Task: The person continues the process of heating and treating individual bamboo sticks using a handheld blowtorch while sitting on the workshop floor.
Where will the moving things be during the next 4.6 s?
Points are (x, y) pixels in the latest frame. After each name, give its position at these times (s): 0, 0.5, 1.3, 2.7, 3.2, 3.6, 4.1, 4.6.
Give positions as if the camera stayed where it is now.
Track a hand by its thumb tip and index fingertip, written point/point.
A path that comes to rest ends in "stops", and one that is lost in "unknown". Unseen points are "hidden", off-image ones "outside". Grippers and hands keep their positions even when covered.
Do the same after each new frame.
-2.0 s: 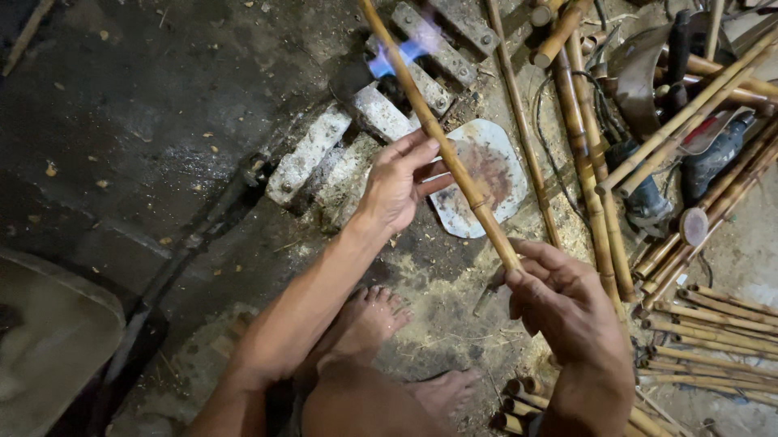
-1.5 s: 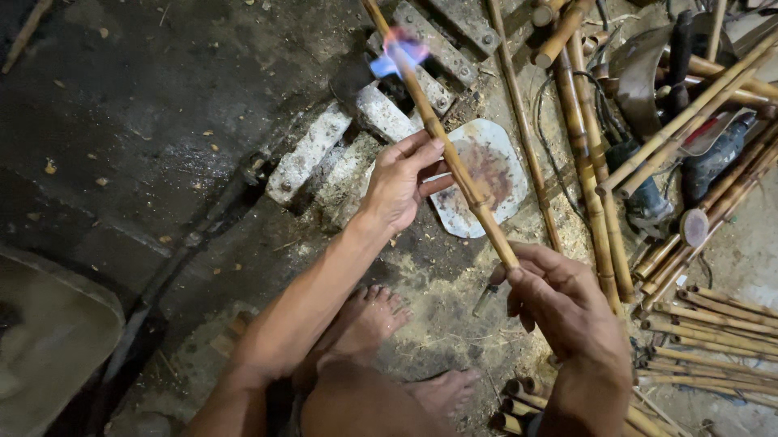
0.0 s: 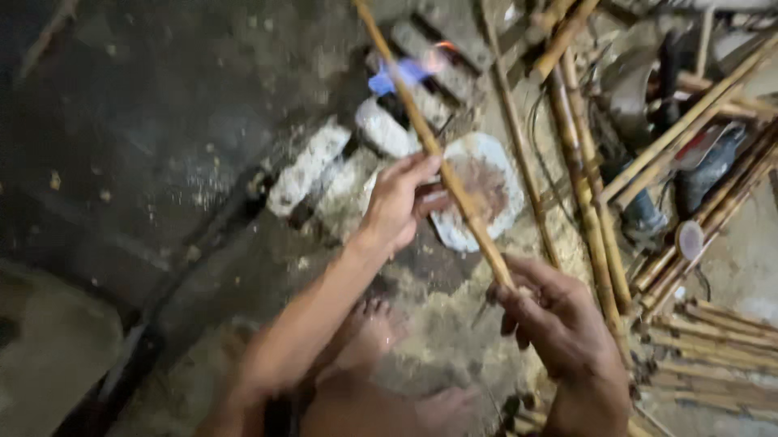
thin scorched bamboo stick: (447, 176) (450, 178) (450, 182) (458, 196) (465, 194) stops
left hand: (437, 159)/(443, 163) (442, 171)/(442, 160) (442, 172)/(439, 160) (445, 175)/(446, 166) (453, 180)/(454, 169) (454, 181)/(452, 169) (455, 182)/(460, 168) (453, 180)/(453, 169)
right hand: (499, 290)/(494, 263) (499, 286)/(483, 296) (488, 308)/(488, 268) (501, 299)/(484, 293) (513, 307)/(508, 281) (523, 296)/(505, 302) (523, 302)/(521, 268) (525, 306)/(513, 272)

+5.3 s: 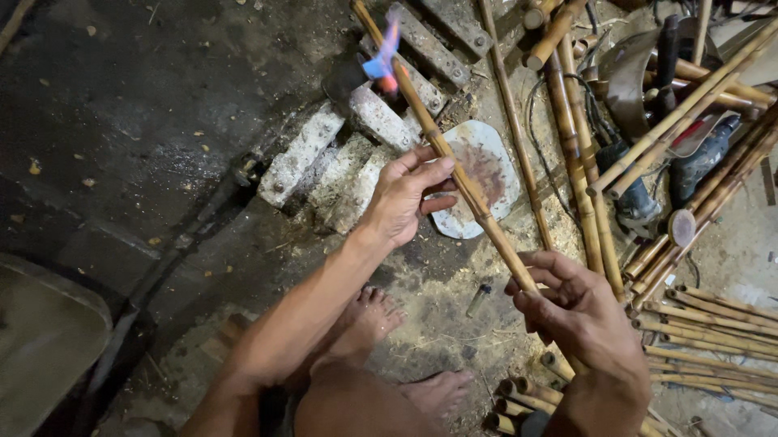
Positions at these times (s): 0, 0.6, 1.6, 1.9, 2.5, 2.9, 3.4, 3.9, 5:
right hand: (524, 301)/(515, 265) (513, 297)/(506, 268) (518, 290)/(504, 278) (513, 305)/(508, 265) (510, 313)/(510, 266) (512, 303)/(512, 267) (515, 294)/(496, 287) (513, 302)/(503, 263) (500, 315)/(496, 273)

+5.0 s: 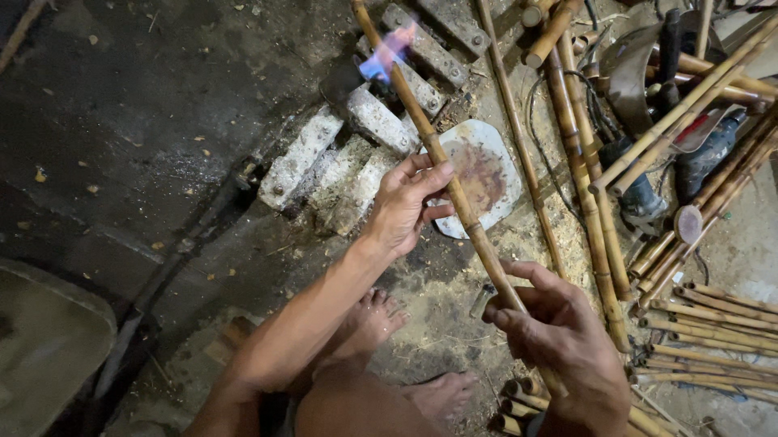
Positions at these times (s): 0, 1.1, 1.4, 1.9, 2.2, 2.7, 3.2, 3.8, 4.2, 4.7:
thin scorched bamboo stick: (456, 192) (466, 148) (477, 122) (473, 123) (474, 122) (467, 119) (514, 102) (540, 122) (566, 110) (565, 107)
left hand: (447, 174)/(444, 163) (492, 163)/(483, 165) (532, 161)/(519, 165) (526, 166)/(512, 170) (525, 170)/(510, 173) (511, 171)/(495, 172) (547, 173)/(527, 152) (495, 97)/(507, 116) (490, 136)/(508, 131) (482, 146)/(498, 138)
right hand: (499, 315)/(495, 272) (537, 279)/(531, 254) (581, 231)/(581, 221) (566, 243)/(564, 233) (558, 250)/(556, 243) (566, 242)/(566, 232) (624, 220)/(628, 207) (573, 231)/(534, 173) (642, 218)/(552, 152) (626, 213)/(547, 149)

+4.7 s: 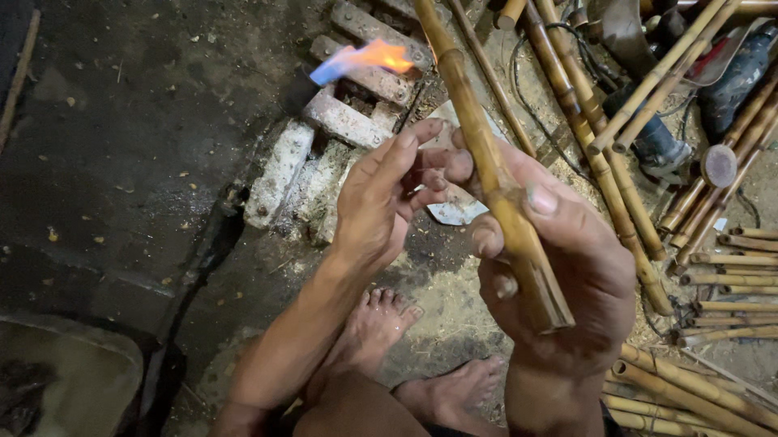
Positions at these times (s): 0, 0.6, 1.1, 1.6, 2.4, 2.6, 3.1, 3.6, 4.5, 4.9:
thin scorched bamboo stick: (459, 91) (467, 93) (465, 93) (468, 92) (479, 95) (483, 96) (483, 100) (476, 98) stops
left hand: (412, 141)/(436, 126) (410, 152)/(430, 136) (415, 153)/(438, 137) (414, 159)/(435, 143) (417, 164)/(437, 148) (420, 166)/(439, 149) (420, 171)/(440, 154) (420, 171)/(439, 157) (420, 175)/(438, 162) (419, 175)/(435, 163)
right hand: (534, 201)/(464, 136) (544, 197)/(461, 138) (542, 210)/(460, 157) (542, 178)/(481, 191) (535, 190)/(466, 140) (537, 188)/(461, 138) (536, 191)/(447, 150) (537, 208)/(447, 157) (534, 211)/(453, 167) (536, 210)/(449, 166)

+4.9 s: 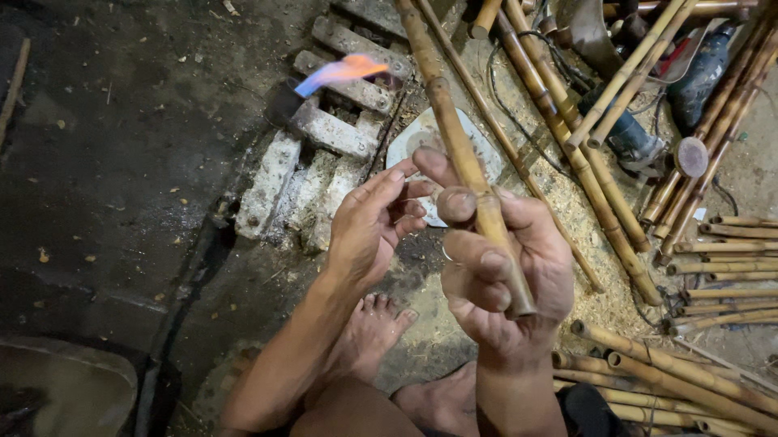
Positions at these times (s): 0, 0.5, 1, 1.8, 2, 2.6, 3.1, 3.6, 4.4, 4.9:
thin scorched bamboo stick: (439, 93) (426, 100) (430, 97) (340, 114) (339, 123) (316, 113) (326, 117) (319, 113) (331, 107) (332, 110)
left hand: (400, 175)/(416, 164) (401, 180)/(418, 166) (398, 180)/(415, 166) (347, 199)/(358, 189) (305, 208)/(311, 197) (37, 415)/(3, 418) (80, 402)/(76, 413) (23, 413)/(33, 393) (260, 23)/(257, 28) (142, 48)/(146, 48)
right hand: (505, 195)/(423, 161) (497, 190)/(431, 171) (497, 198)/(421, 168) (412, 215)/(400, 198) (408, 219)/(395, 204) (392, 220)/(395, 200) (405, 211)/(394, 214) (398, 199)/(388, 188) (393, 188)/(395, 174) (404, 178)/(400, 177)

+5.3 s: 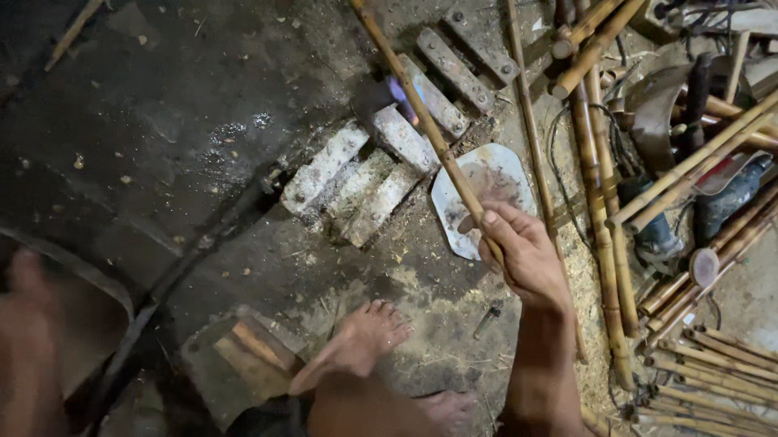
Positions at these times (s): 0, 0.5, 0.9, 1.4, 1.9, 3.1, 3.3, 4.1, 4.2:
right hand: (484, 215)/(471, 210) (483, 221)/(474, 213) (490, 223)/(481, 206) (476, 226)/(464, 224) (468, 234)/(464, 228) (465, 230)/(476, 213) (464, 230)/(474, 214) (463, 228)/(460, 224) (465, 226)/(461, 223)

